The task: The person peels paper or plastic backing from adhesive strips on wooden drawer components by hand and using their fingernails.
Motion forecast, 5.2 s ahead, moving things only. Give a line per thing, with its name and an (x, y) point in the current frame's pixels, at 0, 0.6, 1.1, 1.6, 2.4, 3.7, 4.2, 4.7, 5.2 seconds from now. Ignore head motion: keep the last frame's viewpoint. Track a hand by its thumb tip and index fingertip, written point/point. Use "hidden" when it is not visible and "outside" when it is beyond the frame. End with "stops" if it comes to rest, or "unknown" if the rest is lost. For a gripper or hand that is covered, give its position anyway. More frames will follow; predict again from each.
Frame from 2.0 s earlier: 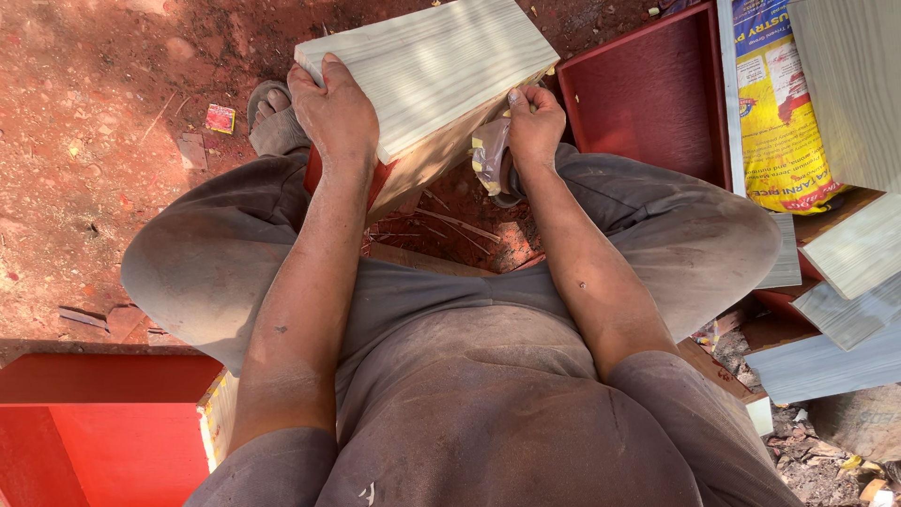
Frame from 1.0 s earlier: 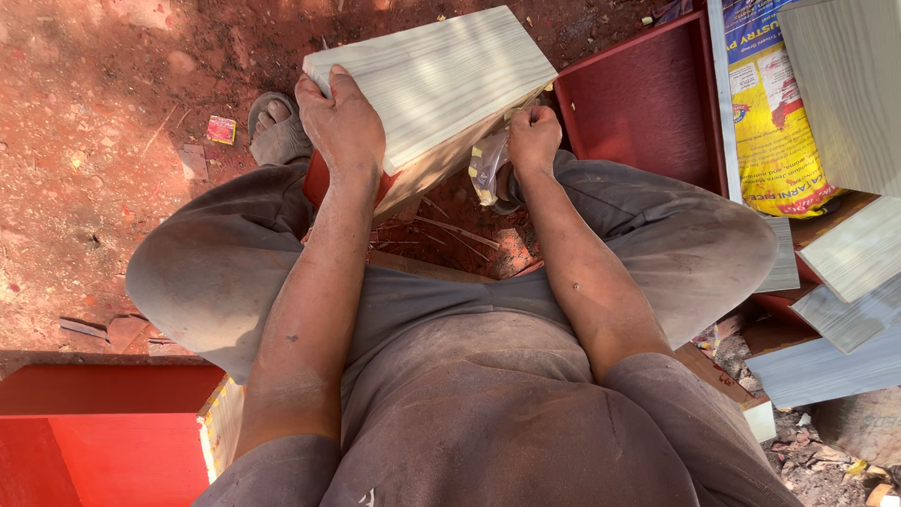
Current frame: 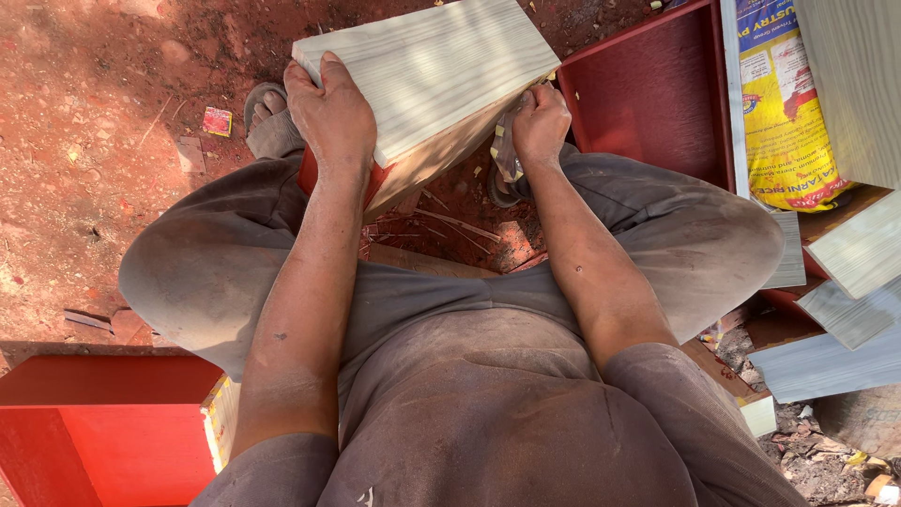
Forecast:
red drawer with pale wood-grain front: (418, 99) (418, 97) (419, 99) (420, 97) (417, 99) (414, 95) (413, 100) (416, 103) (435, 122)
clear plastic film with yellow tape pieces: (504, 144) (501, 144) (498, 145) (495, 143) (509, 138) (516, 129) (544, 113) (607, 78) (804, 200)
left hand: (324, 53)/(318, 54) (322, 54)/(312, 54) (324, 54)/(316, 52) (325, 54)/(315, 54) (323, 51)/(321, 51) (318, 49)/(320, 54) (318, 52)/(317, 50) (325, 52)/(313, 48) (378, 65)/(356, 54)
right hand: (529, 93)/(530, 92) (529, 88)/(528, 89) (533, 85)/(533, 90) (533, 91)/(532, 92) (550, 101)/(551, 94) (551, 102)/(558, 92) (579, 85)/(578, 82) (673, 39)/(671, 48) outside

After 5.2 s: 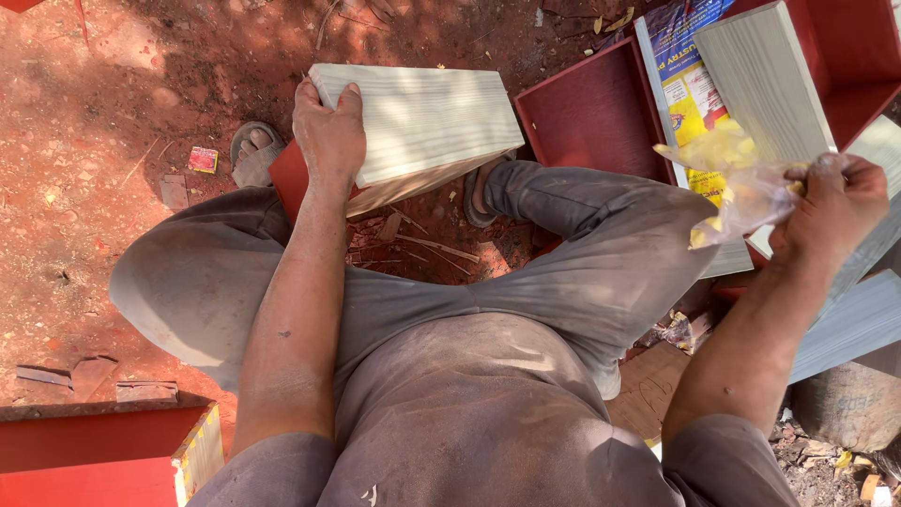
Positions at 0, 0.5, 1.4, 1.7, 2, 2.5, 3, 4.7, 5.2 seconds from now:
red drawer with pale wood-grain front: (405, 135) (472, 182) (451, 183) (442, 184) (441, 196) (428, 182) (418, 165) hidden (459, 113)
clear plastic film with yellow tape pieces: (735, 183) (736, 297) hidden hidden hidden hidden hidden hidden hidden
left hand: (351, 86)/(331, 79) (363, 98)/(343, 89) (330, 77)/(282, 42) (324, 82)/(281, 57) (325, 79)/(275, 49) (313, 70)/(264, 39) (297, 57)/(241, 28) unknown
right hand: (823, 161)/(833, 164) (780, 291)/(786, 290) (571, 335)/(578, 324) (579, 332)/(576, 322) (554, 331)/(552, 321) (562, 335)/(561, 330) (577, 323)/(578, 319) (574, 318)/(573, 319) (585, 319)/(580, 323)

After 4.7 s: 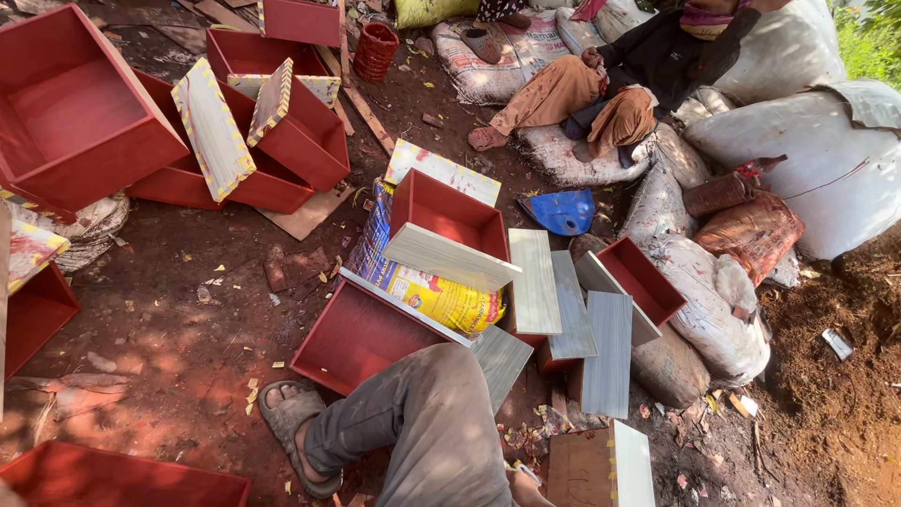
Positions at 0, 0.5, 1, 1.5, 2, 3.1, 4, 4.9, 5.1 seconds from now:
red drawer with pale wood-grain front: hidden (126, 485) outside outside stops
clear plastic film with yellow tape pieces: hidden hidden (515, 413) (466, 350) (329, 424) (369, 481) (365, 499) outside outside
right hand: (489, 472)/(492, 472) (496, 465)/(498, 471) (537, 410)/(534, 410) (514, 374)/(507, 357) (334, 481)/(331, 463) (364, 475)/(365, 454) (386, 459)/(354, 466) (367, 456)/(336, 478) (363, 459)/(336, 481)

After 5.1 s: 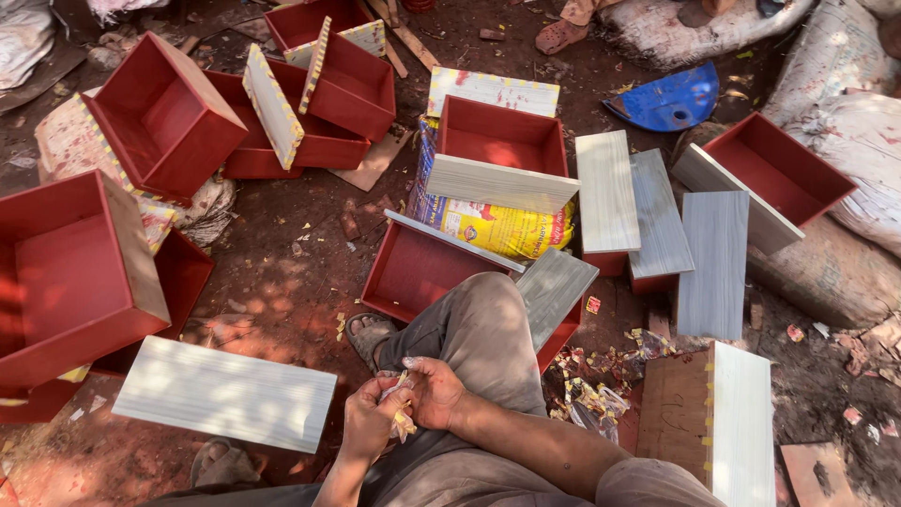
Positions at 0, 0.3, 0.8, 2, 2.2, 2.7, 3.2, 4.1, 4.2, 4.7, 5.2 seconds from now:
clear plastic film with yellow tape pieces: (400, 410) (393, 420) (396, 411) (401, 395) (402, 384) (398, 384) (396, 389) hidden hidden hidden hidden
left hand: (404, 391)/(405, 387) (396, 398)/(400, 396) (401, 396)/(398, 394) (400, 395)/(405, 382) (405, 391)/(394, 359) (412, 397)/(386, 349) (403, 397)/(394, 355) (267, 349)/(306, 348) (254, 358)/(296, 363) (288, 357)/(312, 383) (362, 380)/(356, 385)
right hand: (406, 363)/(383, 379) (401, 373)/(382, 388) (402, 376)/(387, 389) (404, 368)/(393, 379) (405, 362)/(392, 370) (395, 373)/(386, 370) (393, 378)/(386, 376) (372, 345)/(377, 340) (389, 302)/(375, 317) (432, 249)/(379, 284) (383, 408)/(389, 390)

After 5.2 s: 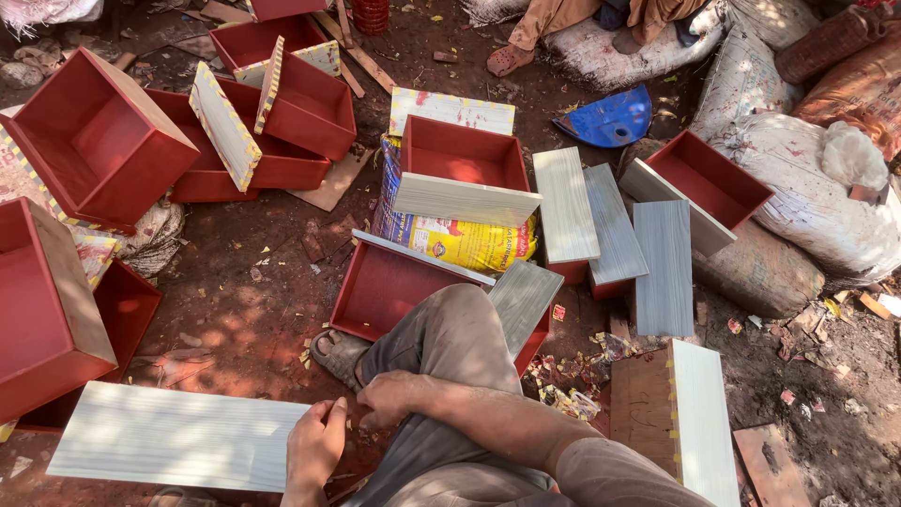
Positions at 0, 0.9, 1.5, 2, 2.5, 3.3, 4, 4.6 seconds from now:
left hand: (339, 401)/(332, 406) (347, 392)/(337, 380) (347, 394)/(352, 399) (347, 396)/(349, 394) (328, 391)/(320, 384) (342, 393)/(331, 389) (343, 390)/(331, 387) (357, 386)/(349, 379)
right hand: (362, 427)/(367, 408) (354, 354)/(346, 366) (348, 386)/(344, 391) (346, 383)/(348, 386) (353, 367)/(358, 372) (357, 382)/(357, 376) (356, 375)/(354, 377) (388, 372)/(384, 371)

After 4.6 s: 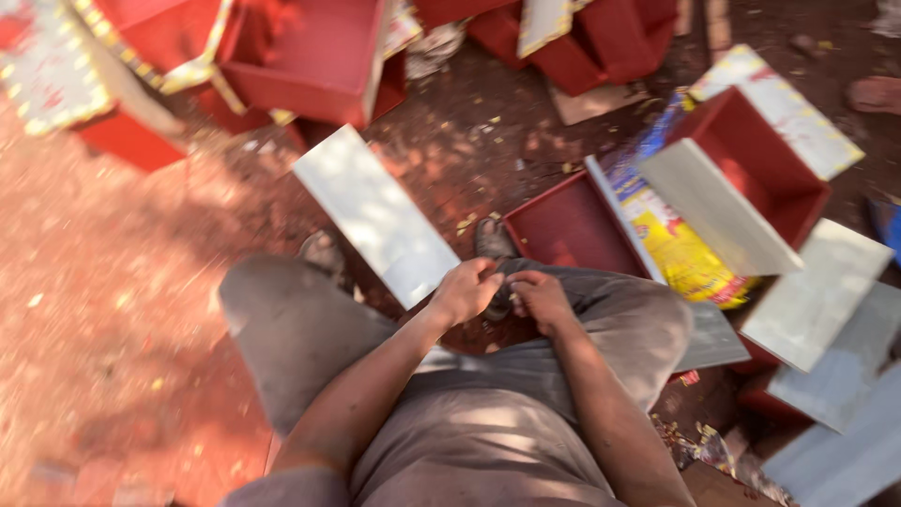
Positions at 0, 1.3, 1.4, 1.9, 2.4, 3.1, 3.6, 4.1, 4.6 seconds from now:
red drawer with pale wood-grain front: (377, 215) (377, 215) (377, 215) (377, 215) (366, 201) (381, 232) (404, 267) (429, 261) (433, 262)
left hand: (496, 275)/(488, 264) (343, 178)/(344, 180) (331, 186)/(331, 190) (285, 146)/(291, 147) (296, 129)/(281, 137) (308, 153)/(300, 171) (335, 186)/(328, 209) (395, 197)/(391, 210) (418, 206)/(413, 215)
right hand: (512, 284)/(508, 280) (500, 271)/(495, 265) (500, 269)/(495, 263) (506, 263)/(501, 255) (485, 272)/(485, 274) (467, 275)/(469, 289) (471, 336)/(488, 315) (452, 250)/(448, 239) (437, 239)/(432, 238)

